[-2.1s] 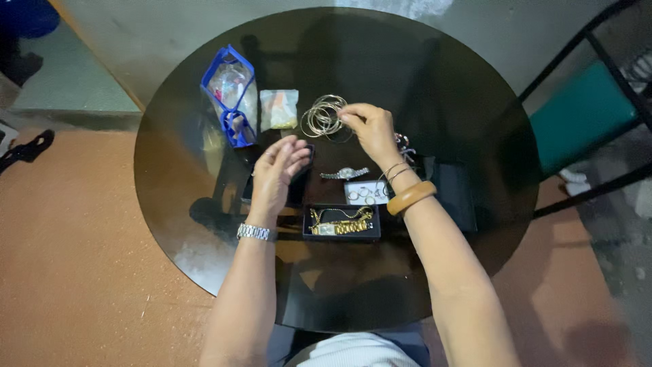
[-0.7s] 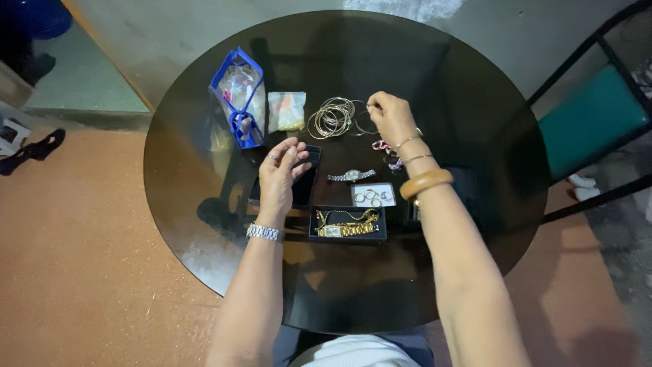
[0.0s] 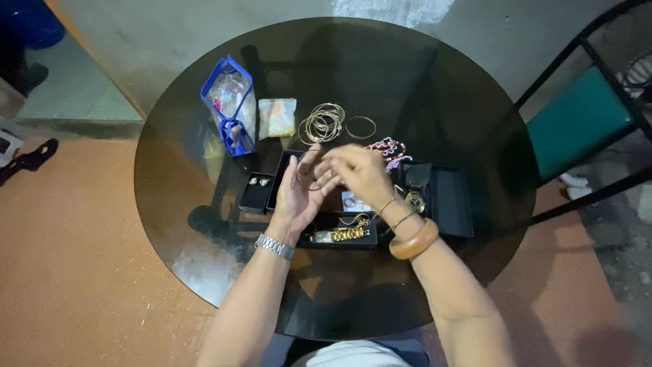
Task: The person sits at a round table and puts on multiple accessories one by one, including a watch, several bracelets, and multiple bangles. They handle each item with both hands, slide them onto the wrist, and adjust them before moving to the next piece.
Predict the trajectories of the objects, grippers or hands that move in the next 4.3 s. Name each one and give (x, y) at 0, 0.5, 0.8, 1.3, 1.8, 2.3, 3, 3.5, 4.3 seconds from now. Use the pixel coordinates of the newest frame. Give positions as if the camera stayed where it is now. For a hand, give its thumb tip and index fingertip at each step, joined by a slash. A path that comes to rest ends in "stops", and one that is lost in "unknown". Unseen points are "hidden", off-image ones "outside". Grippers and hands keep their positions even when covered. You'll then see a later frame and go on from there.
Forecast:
thin gold bangle: (322, 175) (340, 177) (364, 187) hidden hidden hidden hidden hidden hidden
thin gold bangle: (361, 127) (361, 127) (361, 127) (361, 127) (361, 127) (347, 131) (343, 122) (329, 156) (344, 144)
left hand: (292, 154)/(319, 144) (330, 180)/(350, 166) (356, 193)/(362, 181) (285, 153)/(290, 137) (282, 157)/(289, 142) (288, 156)/(294, 142) (291, 155)/(296, 142) (311, 166)/(315, 160) (293, 157)/(296, 156)
right hand: (332, 166)/(326, 159) (317, 162)/(321, 126) (334, 142)/(335, 117) (362, 107)/(360, 106) (360, 130)/(361, 134) (353, 130)/(356, 131) (358, 116)/(357, 117) (345, 143)/(341, 144) (361, 134)/(361, 133)

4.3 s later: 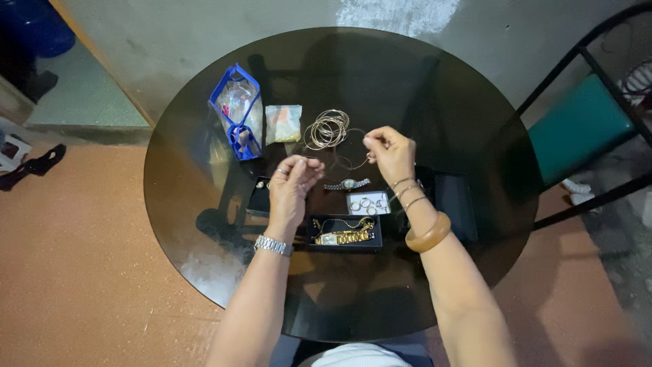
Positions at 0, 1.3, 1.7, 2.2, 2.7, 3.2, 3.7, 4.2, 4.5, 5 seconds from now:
thin gold bangle: (351, 149) (332, 167) (335, 168) (334, 167) (367, 191) hidden hidden hidden hidden hidden
thin gold bangle: hidden (347, 159) (347, 159) (347, 159) (345, 159) (343, 159) (344, 165) (343, 164) (330, 165) (323, 175)
left hand: (300, 162)/(303, 160) (308, 169)/(321, 152) (321, 182)/(312, 149) (322, 173)/(333, 156) (357, 185)/(360, 191) (283, 157)/(290, 148) (291, 161)/(296, 151) (324, 169)/(329, 158) (310, 166)/(317, 168) (314, 170)/(320, 175)
right hand: (367, 140)/(366, 139) (331, 168)/(325, 152) (334, 153)/(324, 134) (306, 142)/(312, 104) (322, 121)/(322, 92) (353, 150)/(354, 150) (358, 150)/(359, 152) (352, 148)/(355, 146) (345, 156)/(345, 149) (324, 172)/(315, 162)

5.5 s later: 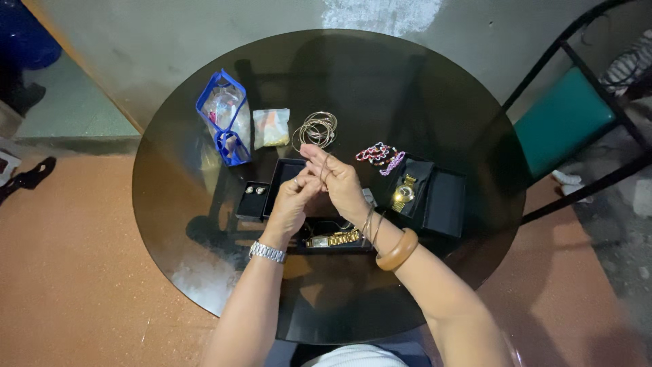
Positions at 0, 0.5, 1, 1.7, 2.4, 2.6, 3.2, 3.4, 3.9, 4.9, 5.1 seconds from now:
thin gold bangle: (323, 173) (327, 174) (351, 183) hidden hidden hidden hidden hidden hidden hidden hidden
wider gold bangle: hidden hidden hidden hidden hidden hidden hidden hidden (319, 137) (322, 168) (322, 168)
left hand: (316, 186)/(318, 193) (319, 168)/(326, 164) (337, 185)/(351, 174) (317, 173)/(329, 161) (269, 171)/(262, 150) (289, 167)/(285, 154) (379, 229)/(369, 207) (379, 219)/(372, 201) (286, 167)/(286, 160) (300, 166)/(308, 162) (298, 165)/(307, 168)
right hand: (315, 165)/(306, 145) (311, 169)/(309, 135) (317, 161)/(332, 119) (352, 132)/(341, 128) (336, 138)/(336, 136) (324, 131)/(323, 126) (327, 124)/(324, 121) (325, 124)/(321, 122) (317, 155)/(314, 153) (331, 158)/(327, 156) (334, 153)/(327, 153)

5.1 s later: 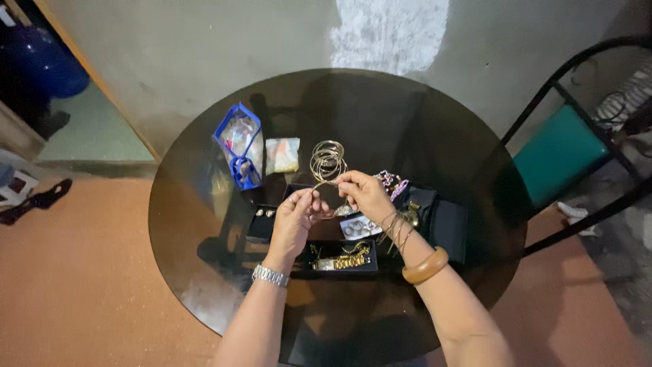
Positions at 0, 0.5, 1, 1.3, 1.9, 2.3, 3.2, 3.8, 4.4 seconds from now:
wider gold bangle: (329, 197) (335, 204) (346, 202) (351, 208) (348, 207) (375, 238) hidden hidden hidden
gold bangle: hidden hidden hidden hidden hidden hidden (330, 177) (343, 166) (318, 199)
left hand: (307, 194)/(316, 196) (325, 210)/(329, 206) (333, 218)/(334, 212) (343, 223)/(345, 220) (339, 219)/(357, 202) (370, 244)/(379, 219) (273, 193)/(275, 184) (277, 193)/(277, 182) (294, 190)/(324, 185)
right hand: (341, 183)/(335, 183) (335, 198)/(327, 189) (344, 189)/(330, 179) (349, 190)/(326, 175) (323, 213)/(317, 179) (317, 200)/(322, 160) (336, 187)/(335, 190) (346, 157)/(348, 158) (333, 186)/(328, 186)

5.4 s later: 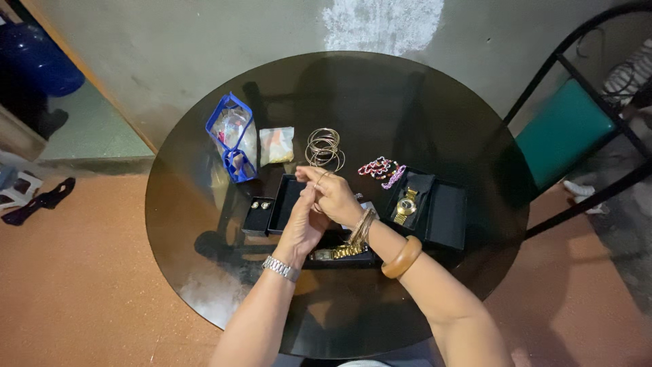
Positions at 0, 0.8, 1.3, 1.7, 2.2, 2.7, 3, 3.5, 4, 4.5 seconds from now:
gold bangle: (323, 183) (361, 212) hidden hidden hidden hidden hidden hidden hidden hidden
gold bangle: hidden hidden hidden hidden (328, 166) (337, 157) (339, 171) (310, 189) (320, 188) (378, 227)
left hand: (308, 188)/(321, 181) (347, 204)/(350, 195) (353, 205)/(353, 189) (347, 208)/(350, 196) (312, 197)/(311, 184) (318, 201)/(317, 188) (304, 185)/(298, 168) (288, 181)/(318, 177) (310, 197)/(316, 189) (365, 231)/(363, 199)
right hand: (308, 191)/(298, 166) (314, 173)/(316, 142) (342, 134)/(338, 124) (347, 163)/(346, 162) (336, 176)/(334, 177) (340, 151)/(342, 151) (341, 156)/(339, 154) (321, 172)/(319, 169) (303, 191)/(294, 167) (324, 168)/(318, 145)

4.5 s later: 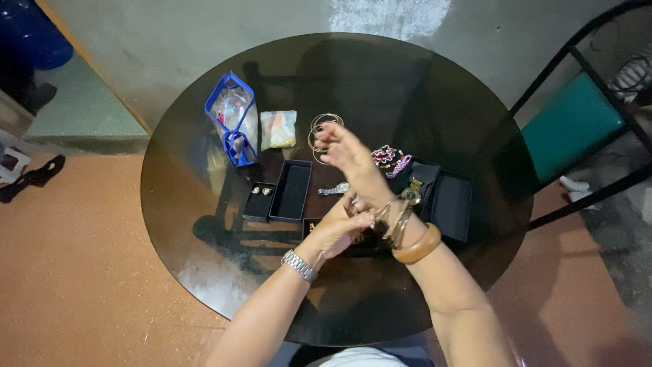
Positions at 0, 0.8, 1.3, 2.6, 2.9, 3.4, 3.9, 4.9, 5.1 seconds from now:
thin gold bangle: (328, 151) (328, 151) (330, 153) (299, 183) (290, 202) (278, 244) hidden hidden hidden
shiny metal bangle: hidden hidden hidden hidden hidden hidden (325, 138) (334, 151) (338, 148)
left hand: (370, 217)/(368, 185) (311, 176)/(306, 158) (311, 183)/(306, 164) (274, 173)/(297, 163) (269, 176)/(288, 154) (281, 186)/(288, 155) (294, 175)/(285, 153) (308, 188)/(299, 164) (307, 185)/(297, 161)
right hand: (330, 150)/(324, 127) (332, 148)/(334, 135) (339, 169)/(341, 168) (320, 173)/(303, 173) (314, 198)/(294, 188) (291, 246)/(280, 206) (330, 152)/(328, 146) (335, 161)/(338, 165) (340, 156)/(341, 160)

